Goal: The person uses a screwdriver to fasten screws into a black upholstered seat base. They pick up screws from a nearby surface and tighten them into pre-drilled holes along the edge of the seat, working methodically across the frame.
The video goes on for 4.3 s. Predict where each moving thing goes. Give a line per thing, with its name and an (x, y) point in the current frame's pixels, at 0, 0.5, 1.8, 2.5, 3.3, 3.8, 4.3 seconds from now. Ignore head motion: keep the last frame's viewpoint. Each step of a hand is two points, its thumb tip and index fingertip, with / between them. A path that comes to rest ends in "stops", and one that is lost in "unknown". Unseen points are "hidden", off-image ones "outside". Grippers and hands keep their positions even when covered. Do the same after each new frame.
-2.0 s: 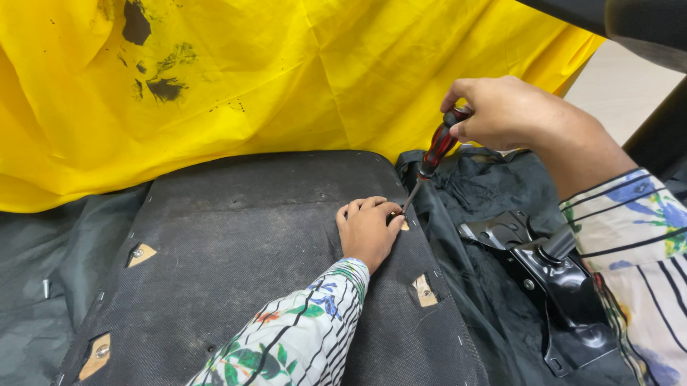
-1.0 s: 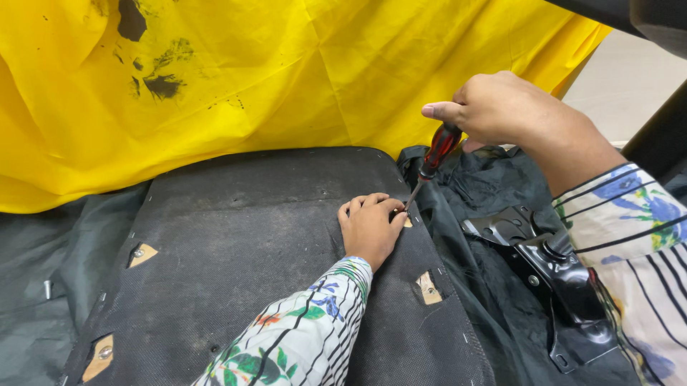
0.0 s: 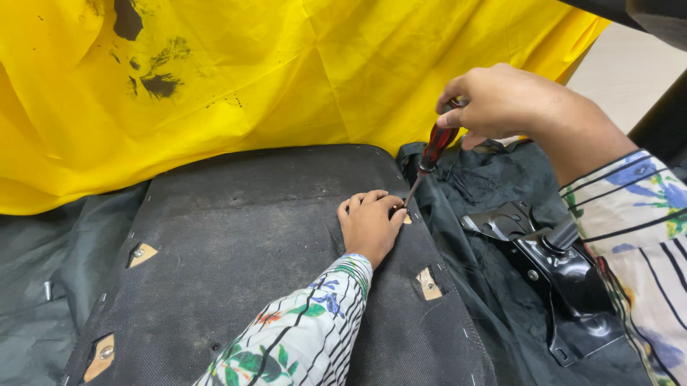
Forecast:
right hand: (444, 127)/(448, 111) (449, 137)/(433, 120) (444, 127)/(435, 115) (456, 116)/(457, 110) (440, 112)/(469, 119) (442, 119)/(474, 122) (427, 121)/(455, 107)

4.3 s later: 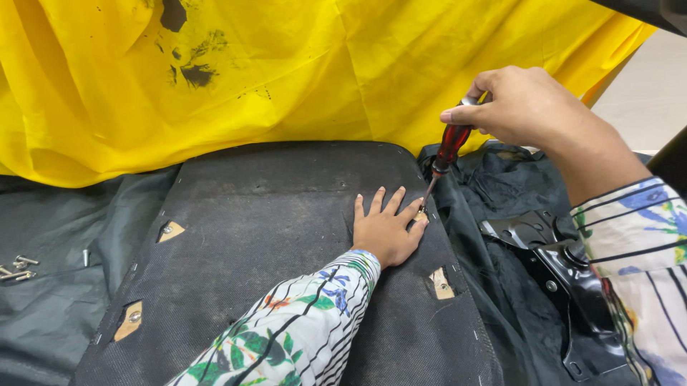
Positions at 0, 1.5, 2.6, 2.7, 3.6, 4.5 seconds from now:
red and black screwdriver: (447, 155) (442, 160) (454, 152) (457, 148) stops
right hand: (452, 121)/(482, 109) (434, 119)/(451, 115) (453, 114)/(467, 94) (467, 121)/(466, 101) (464, 114)/(474, 115) (480, 125)/(465, 101)

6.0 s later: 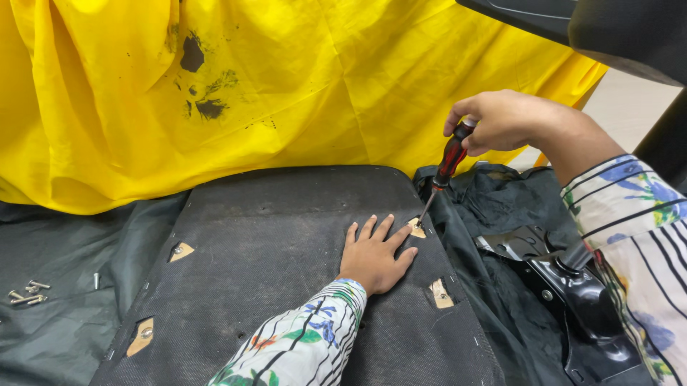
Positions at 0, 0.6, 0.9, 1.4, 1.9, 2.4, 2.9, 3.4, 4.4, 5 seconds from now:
right hand: (460, 148)/(445, 133) (445, 140)/(464, 136) (451, 146)/(440, 135) (447, 146)/(460, 135) (441, 145)/(465, 135) (442, 136)/(458, 129) (445, 154)/(456, 137) (457, 158)/(439, 136) (444, 139)/(470, 143) (441, 155)/(445, 136)

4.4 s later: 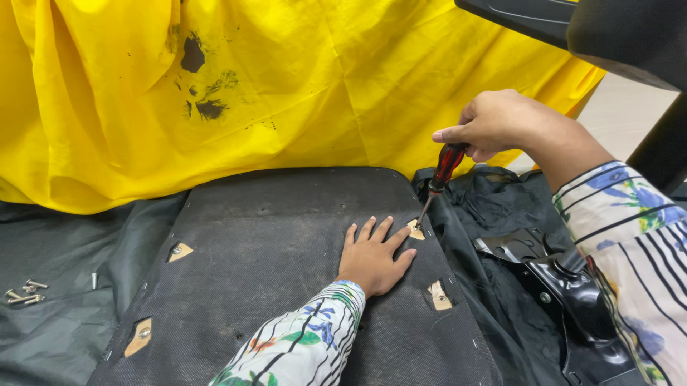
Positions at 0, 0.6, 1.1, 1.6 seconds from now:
right hand: (445, 141)/(471, 144) (442, 157)/(446, 137) (446, 151)/(446, 139) (447, 153)/(446, 132)

